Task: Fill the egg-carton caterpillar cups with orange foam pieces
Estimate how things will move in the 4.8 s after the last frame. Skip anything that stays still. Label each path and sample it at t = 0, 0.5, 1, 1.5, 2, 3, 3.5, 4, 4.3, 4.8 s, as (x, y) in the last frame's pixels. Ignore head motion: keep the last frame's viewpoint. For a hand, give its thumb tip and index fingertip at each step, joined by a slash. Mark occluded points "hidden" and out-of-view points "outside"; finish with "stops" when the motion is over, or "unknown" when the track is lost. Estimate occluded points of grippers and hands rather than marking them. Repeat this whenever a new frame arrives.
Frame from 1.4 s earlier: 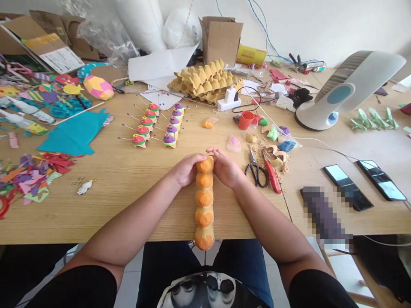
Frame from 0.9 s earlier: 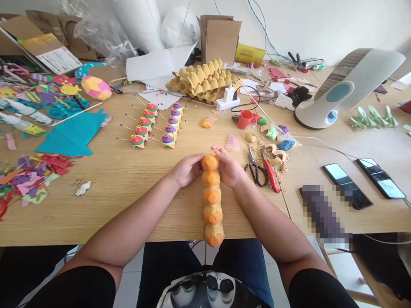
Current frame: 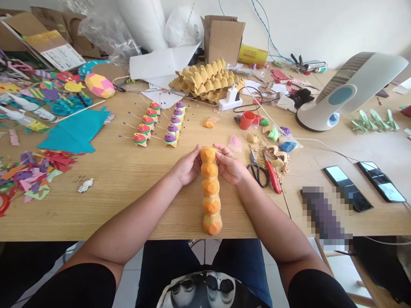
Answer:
orange egg-carton caterpillar strip: (211, 188) (208, 186) (208, 190) (206, 191) (208, 190) (216, 195) (204, 192) (206, 192) (207, 191) (213, 189)
left hand: (201, 144)/(208, 150) (209, 156)/(207, 156) (207, 152)/(208, 157) (205, 150)/(211, 151) (205, 151)/(210, 154) (210, 157)/(212, 162) (202, 148)/(213, 151) unknown

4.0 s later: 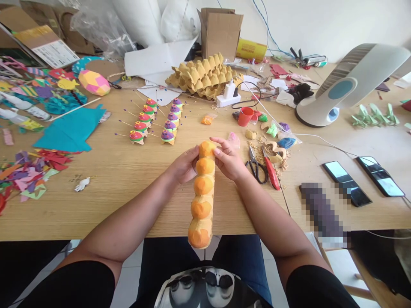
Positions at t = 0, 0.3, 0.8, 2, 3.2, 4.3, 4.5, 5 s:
orange egg-carton caterpillar strip: (204, 189) (205, 188) (211, 186) (208, 182) (204, 182) (209, 195) stops

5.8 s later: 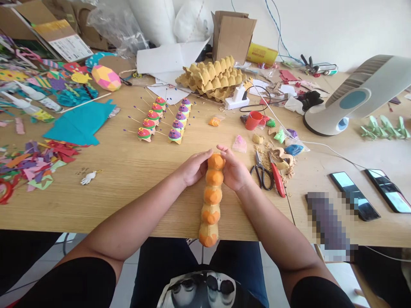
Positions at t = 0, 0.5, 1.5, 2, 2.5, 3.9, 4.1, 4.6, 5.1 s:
orange egg-carton caterpillar strip: (213, 197) (217, 195) (216, 188) (213, 191) (214, 190) (212, 187) (213, 186) (213, 186) (213, 183)
left hand: (214, 151)/(217, 158) (213, 151)/(218, 154) (213, 151)/(219, 153) (212, 147)/(218, 150) (213, 150)/(218, 152) (213, 159)/(212, 149) (212, 158)/(212, 151) (211, 158)/(211, 150) (208, 150)/(209, 148)
right hand: (220, 152)/(219, 147) (213, 159)/(212, 149) (226, 148)/(223, 140) (219, 157)/(216, 143) (216, 158)/(215, 146) (218, 160)/(218, 151) (217, 159)/(217, 150) (217, 160)/(217, 150) (221, 153)/(220, 150)

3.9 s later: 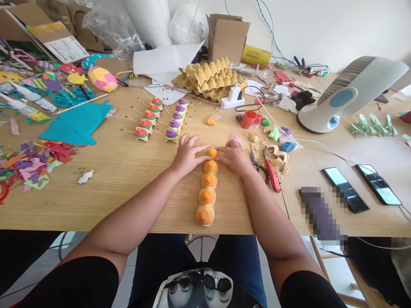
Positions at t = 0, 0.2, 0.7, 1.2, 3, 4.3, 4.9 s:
left hand: (209, 157)/(209, 147) (209, 156)/(208, 150) (208, 156)/(208, 149) (204, 148)/(206, 146) stops
right hand: (214, 158)/(215, 149) (213, 157)/(214, 148) (213, 158)/(213, 148) (217, 151)/(217, 148) (281, 134)/(276, 140) (218, 153)/(214, 139) (280, 138)/(280, 135)

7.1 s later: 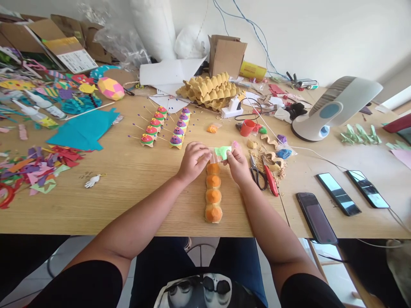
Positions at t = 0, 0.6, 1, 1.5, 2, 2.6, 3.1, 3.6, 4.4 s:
small bag of light green clay: (222, 153) (220, 154) (222, 154) (221, 155) (221, 155) (215, 149) (213, 151) stops
left hand: (211, 154)/(212, 155) (210, 153)/(209, 156) (211, 156)/(211, 157) (212, 157)/(210, 159) (212, 157)/(212, 157) (214, 159)/(211, 160) (216, 160)/(212, 161) (212, 156)/(210, 158) (205, 151)/(206, 155)
right hand: (227, 151)/(225, 158) (222, 154)/(223, 156) (225, 152)/(222, 153) (223, 153)/(222, 154) (221, 154)/(221, 154) (211, 160)/(215, 160) (214, 158)/(214, 160) (218, 157)/(214, 160) (213, 162)/(215, 146)

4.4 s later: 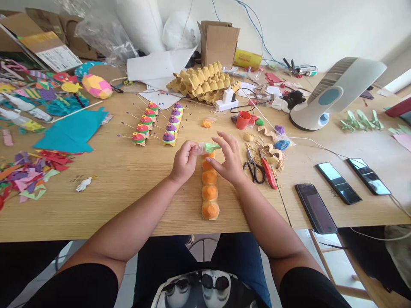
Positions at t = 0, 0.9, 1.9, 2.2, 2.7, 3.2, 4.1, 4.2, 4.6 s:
small bag of light green clay: (209, 148) (208, 151) (216, 152) (233, 143) (221, 153) (218, 154) (220, 155) (229, 151) hidden
small light green clay piece: hidden hidden hidden (186, 135) (203, 138) (200, 138) (200, 139) (200, 138) (210, 148)
left hand: (198, 146)/(199, 150) (207, 152)/(206, 149) (205, 154)/(204, 152) (186, 137)/(185, 137) (210, 156)/(201, 139) (209, 154)/(198, 137) (211, 156)/(200, 139) (208, 154)/(199, 139) (195, 149)/(206, 147)
right hand: (207, 158)/(208, 140) (211, 152)/(203, 143) (208, 153)/(211, 150) (228, 142)/(230, 141) (214, 151)/(213, 146) (208, 155)/(210, 152) (212, 151)/(214, 155) (221, 145)/(221, 150) (230, 145)/(233, 134)

